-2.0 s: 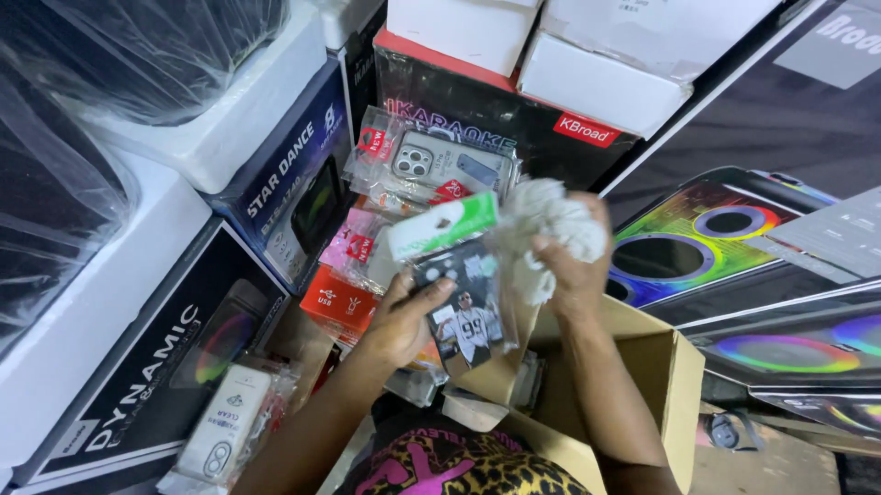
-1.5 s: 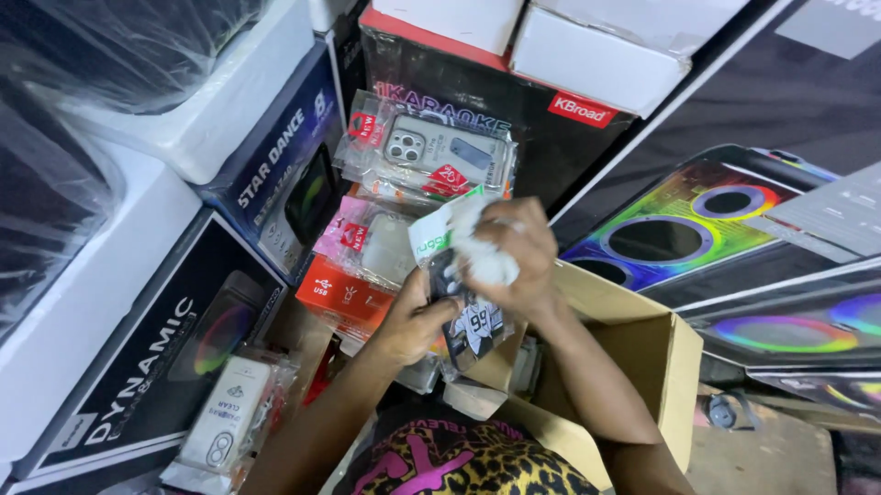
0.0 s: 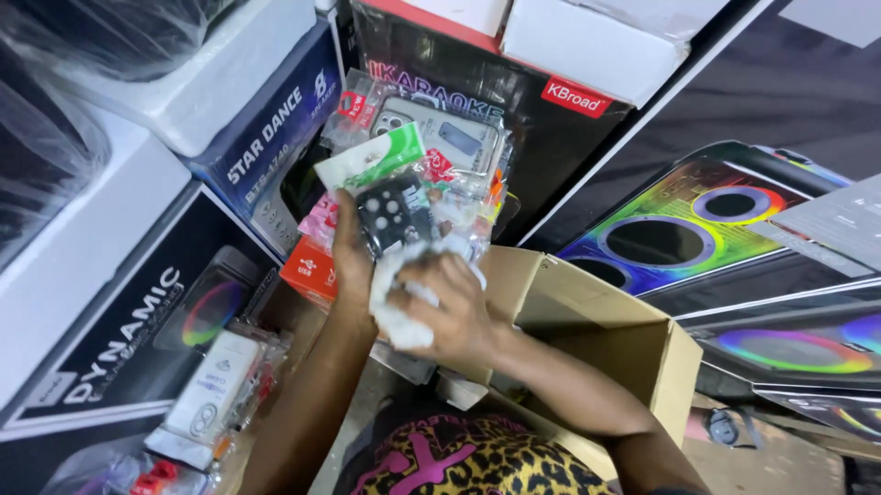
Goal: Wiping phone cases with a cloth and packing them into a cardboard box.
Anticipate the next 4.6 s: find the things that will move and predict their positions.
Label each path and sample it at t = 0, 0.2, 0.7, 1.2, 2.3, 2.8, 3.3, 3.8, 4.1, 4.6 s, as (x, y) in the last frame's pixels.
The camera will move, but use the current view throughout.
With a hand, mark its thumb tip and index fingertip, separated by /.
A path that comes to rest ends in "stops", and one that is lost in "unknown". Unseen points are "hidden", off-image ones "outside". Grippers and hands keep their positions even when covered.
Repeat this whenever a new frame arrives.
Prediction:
white cloth: (410, 292) (392, 268) (379, 262) (425, 212) stops
packaged black phone case with number 99 print: (392, 220) (394, 216) (284, 227) (352, 258) (568, 328) (519, 336) (506, 328) (523, 325) stops
left hand: (339, 195)/(395, 187) (339, 222)/(390, 214) (216, 194)/(270, 181) (287, 210)/(328, 211) (543, 319)/(548, 313) (518, 329)/(497, 307) (497, 302)/(486, 303) (621, 332)/(623, 323) (529, 311)/(520, 308) (334, 204)/(331, 192)
right hand: (392, 340)/(389, 293) (384, 310)/(380, 262) (366, 311)/(362, 258) (389, 259)/(397, 201) (587, 324)/(585, 315) (524, 319)/(527, 323) (514, 319)/(528, 324) (545, 302)/(548, 302) (548, 293)/(537, 277) (462, 260)/(461, 223)

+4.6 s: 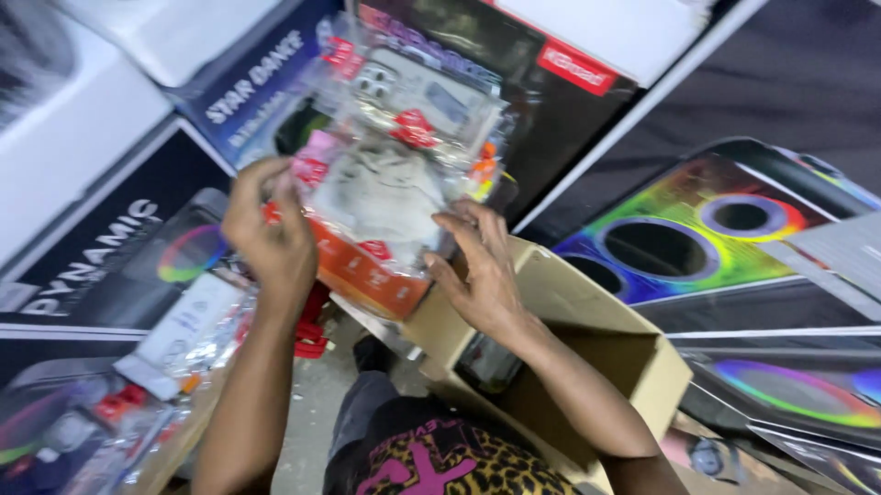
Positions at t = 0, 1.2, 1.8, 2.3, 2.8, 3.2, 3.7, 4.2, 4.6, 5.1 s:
white cloth: (385, 195) (335, 55) (373, 34) (417, 65) (366, 167) (383, 162) (341, 142) (381, 108) (377, 198) (429, 157)
packaged clear grey phone case: (420, 94) (445, 109) (395, 167) (377, 136) (373, 87) (429, 139) (441, 218) (414, 225) (362, 143) (420, 154)
left hand: (285, 177)/(289, 164) (307, 51)/(332, 32) (355, 148)/(385, 123) (331, 129)/(359, 150) (272, 32)/(341, 39) (350, 90)/(421, 109) (362, 156)/(413, 150) (337, 137)/(400, 157) (264, 52)/(348, 76) (358, 100)/(354, 41)
right hand: (425, 260)/(430, 222) (284, 73)/(293, 26) (323, 42)/(351, 4) (365, 66)/(413, 30) (331, 190)/(336, 157) (336, 181)/(351, 143) (295, 166)/(311, 131) (327, 117)/(353, 94) (328, 215)/(346, 190) (332, 160)/(416, 106)

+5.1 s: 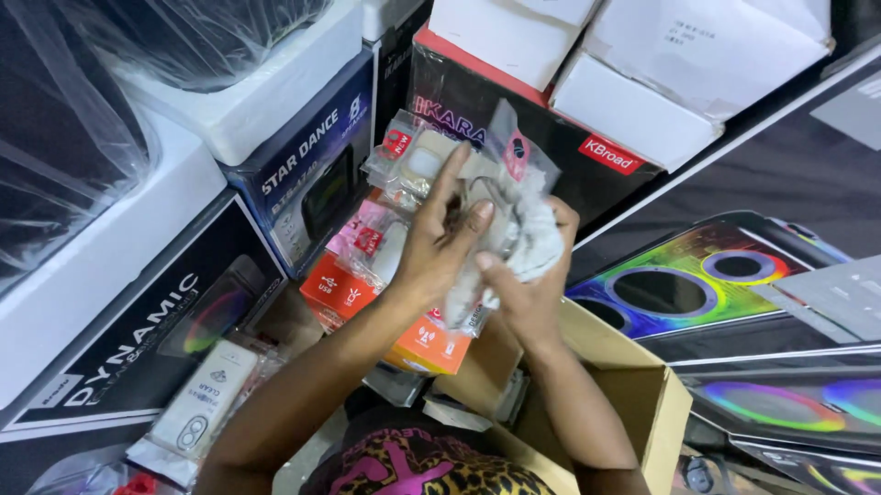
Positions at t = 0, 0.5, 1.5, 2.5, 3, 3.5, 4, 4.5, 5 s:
white cloth: (530, 241) (512, 220) (491, 244) (458, 266) (465, 183) (528, 205) (492, 238) (513, 209) (472, 232)
packaged clear grey phone case: (493, 227) (479, 268) (431, 216) (400, 198) (470, 272) (527, 344) (546, 284) (585, 309) (543, 330)
left hand: (489, 202)/(466, 146) (479, 259)/(472, 212) (426, 210)/(422, 167) (402, 159)/(402, 148) (391, 181)/(470, 184) (504, 226)/(429, 113) (496, 268)/(489, 220) (491, 263)/(486, 248) (425, 234)/(440, 234)
right hand: (473, 255)/(535, 204) (481, 258)/(523, 199) (469, 253)/(487, 237) (433, 309)/(438, 274) (440, 207)/(447, 181) (469, 239)/(501, 166) (484, 289)/(512, 231) (500, 235)/(520, 233) (466, 254)/(482, 244)

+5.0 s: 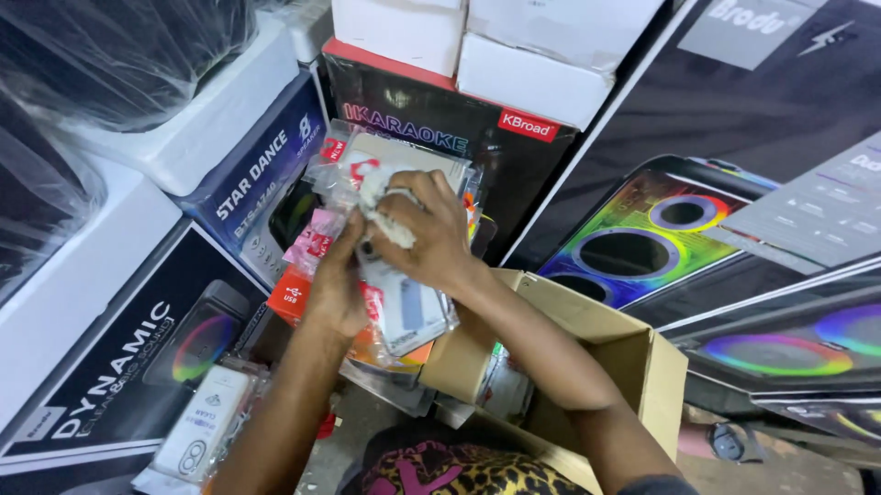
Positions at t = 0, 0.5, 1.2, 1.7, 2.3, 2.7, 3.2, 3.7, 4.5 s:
white cloth: (388, 209) (386, 216) (440, 260) (440, 260) (440, 260) (440, 260) (440, 260) (440, 260) (379, 212)
packaged clear grey phone case: (399, 275) (294, 247) (645, 312) (595, 337) (533, 356) (539, 346) (604, 344) (604, 344) hidden
left hand: (342, 217)/(365, 217) (283, 241)/(283, 228) (518, 316)/(508, 290) (542, 348)/(541, 342) (508, 368)/(505, 363) (515, 325)/(513, 333) (584, 304)/(570, 309) (463, 238)/(467, 232) (325, 157)/(316, 157)
right hand: (365, 226)/(382, 214) (383, 235)/(368, 202) (549, 303)/(543, 259) (570, 346)/(572, 326) (536, 364)/(537, 366) (533, 341)/(537, 349) (561, 305)/(549, 300) (557, 297)/(542, 281) (388, 244)/(391, 218)

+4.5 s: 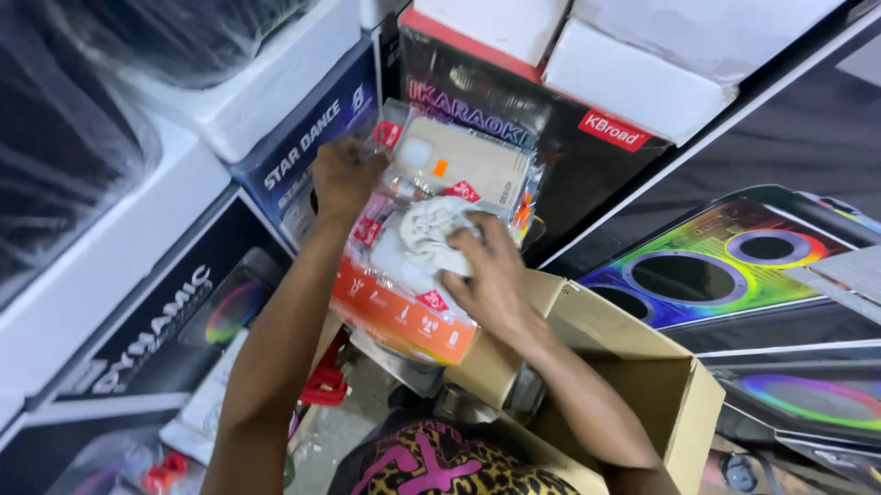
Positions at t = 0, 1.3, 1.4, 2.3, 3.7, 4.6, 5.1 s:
white cloth: (438, 234) (446, 166) (491, 146) (459, 244) (469, 264) (485, 265) (519, 239)
packaged beige phone case: (454, 158) (476, 242) (469, 236) (436, 174) (458, 171) (487, 239) (481, 283)
left hand: (381, 163)/(372, 163) (408, 170)/(460, 161) (397, 160)/(446, 153) (365, 111)/(423, 81) (413, 182)/(478, 186) (449, 220)/(483, 217) (487, 312)/(489, 259)
right hand: (443, 269)/(451, 243) (440, 196)/(459, 165) (478, 174)/(500, 151) (451, 282)/(467, 249) (466, 289)/(468, 236) (483, 283)/(482, 241) (507, 254)/(508, 225)

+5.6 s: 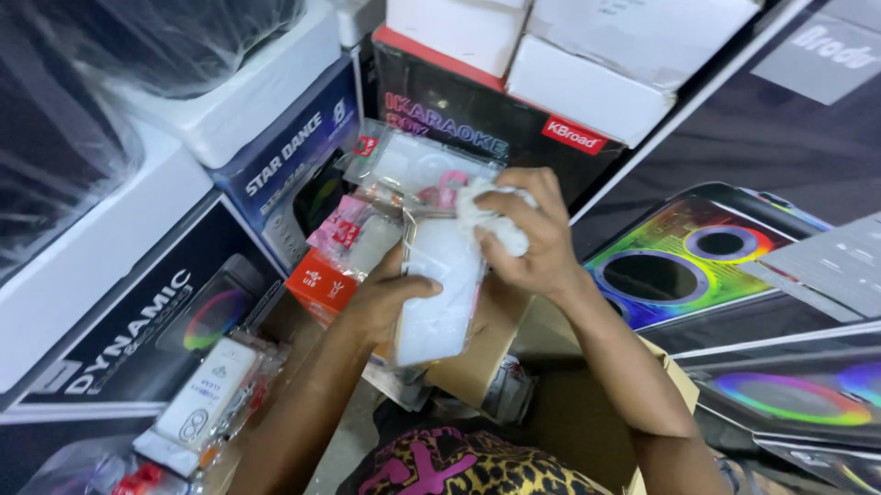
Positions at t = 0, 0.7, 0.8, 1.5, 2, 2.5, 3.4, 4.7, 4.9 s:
white cloth: (493, 216) (487, 279) (494, 298) (408, 284) (381, 218) (443, 238) stops
packaged beige phone case: (440, 275) (418, 236) (403, 227) (408, 228) (338, 253) (389, 249) (580, 359) (513, 400) (518, 400)
left hand: (431, 292)/(429, 243) (393, 231)/(410, 215) (384, 215)/(402, 203) (390, 207)/(423, 218) (286, 217)/(305, 211) (354, 221)/(358, 202) (544, 341)/(541, 318) (507, 397)/(503, 390) (510, 384)/(504, 380)
right hand: (470, 232)/(473, 208) (477, 296)/(479, 273) (479, 315)/(477, 292) (392, 308)/(395, 273) (379, 226)/(375, 208) (414, 254)/(422, 201) (613, 370)/(612, 325) (526, 411)/(534, 394) (519, 387)/(523, 382)

